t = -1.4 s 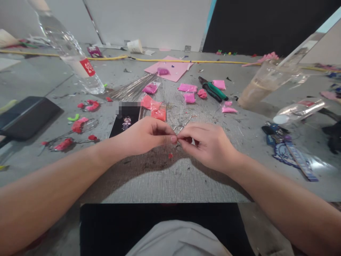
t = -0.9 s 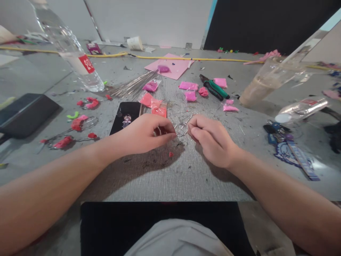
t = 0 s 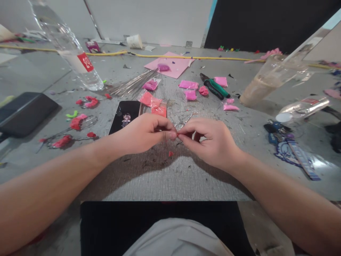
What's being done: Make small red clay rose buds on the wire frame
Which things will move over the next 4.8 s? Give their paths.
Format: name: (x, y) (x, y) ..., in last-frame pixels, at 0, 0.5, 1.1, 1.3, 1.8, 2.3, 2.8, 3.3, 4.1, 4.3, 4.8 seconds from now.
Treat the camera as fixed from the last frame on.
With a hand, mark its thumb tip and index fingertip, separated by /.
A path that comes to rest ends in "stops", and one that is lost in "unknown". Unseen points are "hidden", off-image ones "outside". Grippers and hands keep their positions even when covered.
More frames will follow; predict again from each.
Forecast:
red clay rose bud: (170, 153) (170, 153) (170, 153) (170, 153) (170, 153) (170, 153) (170, 153) (170, 153) (171, 154) (174, 151) (175, 130)
small red clay petal: (177, 134) hidden hidden hidden (179, 136) (177, 138) (175, 140) (179, 139) (184, 125) (186, 122) (187, 136)
left hand: (176, 136)/(173, 141) (173, 134)/(169, 136) (166, 132)/(164, 129) (166, 128)/(164, 127) (178, 135)/(175, 139) (180, 140)/(179, 147) (174, 141)/(172, 148) (178, 139)/(173, 146) (169, 153)/(174, 159) (171, 150)/(176, 154) (178, 138)/(178, 134)
right hand: (181, 137)/(179, 141) (188, 130)/(189, 132) (181, 135)/(186, 128) (182, 129)/(186, 132) (178, 140)/(182, 142) (182, 144)/(174, 140) (180, 142)/(175, 142) (177, 147)/(182, 134) (183, 131)/(183, 126) (190, 122)/(188, 123) (193, 136)/(190, 144)

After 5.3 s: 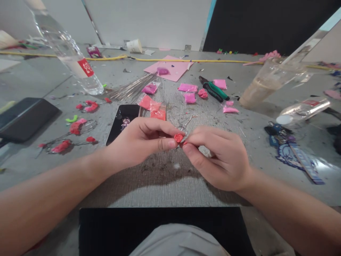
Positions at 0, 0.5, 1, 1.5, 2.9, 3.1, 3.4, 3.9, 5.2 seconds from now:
red clay rose bud: (178, 138) (181, 140) (180, 141) (179, 143) (171, 154) stops
left hand: (181, 146)/(183, 141) (180, 147)/(183, 142) (181, 148)/(184, 144) (178, 150)/(186, 148) (164, 135)/(172, 136) (161, 133)/(166, 131) (160, 129)/(162, 131) (166, 132)/(166, 136) (175, 142)/(173, 146)
right hand: (187, 147)/(187, 156) (186, 146)/(187, 156) (185, 148)/(188, 157) (182, 150)/(188, 160) (193, 129)/(200, 145) (192, 130)/(200, 146) (191, 130)/(199, 146) (187, 132)/(191, 144) (184, 143)/(184, 145)

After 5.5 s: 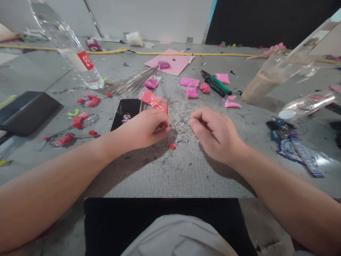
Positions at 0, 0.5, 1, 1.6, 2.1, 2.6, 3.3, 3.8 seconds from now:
red clay rose bud: (173, 146) (173, 146) (173, 146) (173, 146) (173, 146) (173, 146) (175, 131) (177, 136)
small red clay petal: (169, 128) (172, 130) (177, 133) (179, 136) (179, 135) (188, 129) (188, 126) (186, 136)
left hand: (168, 130)/(165, 132) (163, 122)/(162, 126) (181, 136)/(180, 141) (179, 138)/(178, 142) (180, 137)/(174, 143) (167, 140)/(178, 146) (175, 134)/(182, 133) (175, 141)/(188, 134)
right hand: (193, 122)/(195, 131) (184, 131)/(183, 133) (183, 138)/(177, 139) (183, 138)/(179, 142) (178, 143)/(182, 136) (185, 131)/(189, 128) (184, 133)/(190, 129) (180, 145)/(190, 143)

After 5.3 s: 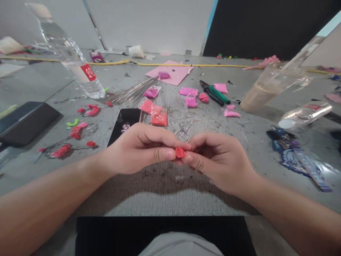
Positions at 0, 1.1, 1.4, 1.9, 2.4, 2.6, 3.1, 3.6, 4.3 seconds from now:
red clay rose bud: (180, 153) (182, 153) (181, 153) (181, 152) (175, 166) (174, 163) stops
left hand: (178, 157)/(193, 153) (176, 151)/(204, 151) (177, 151)/(200, 149) (176, 150)/(203, 149) (171, 161)/(183, 168) (169, 158)/(183, 162) (161, 141)/(165, 139) (164, 139)/(167, 138) (179, 145)/(170, 153)
right hand: (176, 166)/(187, 159) (181, 168)/(183, 162) (181, 160)/(186, 163) (186, 155)/(187, 158) (199, 131)/(203, 141) (196, 131)/(198, 141) (194, 129)/(198, 139) (194, 131)/(195, 141) (183, 148)/(179, 150)

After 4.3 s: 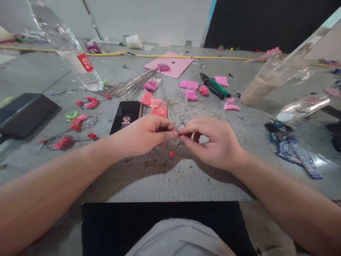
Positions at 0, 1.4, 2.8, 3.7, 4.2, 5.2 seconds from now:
red clay rose bud: (172, 154) (172, 154) (172, 154) (172, 154) (175, 153) (180, 133)
small red clay petal: (178, 133) hidden (179, 141) (193, 129) (192, 129) (186, 136)
left hand: (180, 135)/(170, 144) (165, 126)/(163, 128) (178, 141)/(174, 147) unknown
right hand: (183, 138)/(179, 140) (182, 131)/(186, 138) (178, 145)/(179, 142) (190, 132)/(192, 132) (190, 135)/(191, 131) (184, 143)/(188, 140)

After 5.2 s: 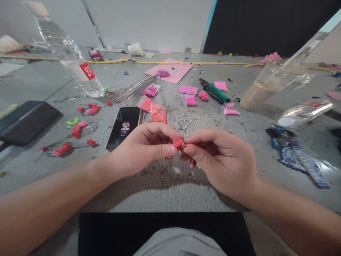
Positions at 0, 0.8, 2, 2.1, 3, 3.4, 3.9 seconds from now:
red clay rose bud: (177, 143) (178, 145) (174, 153) (172, 160) (167, 161) stops
left hand: (178, 151)/(179, 142) (176, 156)/(179, 146) (174, 157)/(184, 153) (171, 163)/(181, 165) (160, 134)/(166, 133) (165, 136)/(164, 140) (179, 137)/(171, 146)
right hand: (182, 152)/(185, 150) (182, 152)/(182, 152) (179, 159)/(189, 161) (190, 142)/(194, 151) (189, 132)/(193, 142) (185, 135)/(190, 145) (179, 143)/(176, 142)

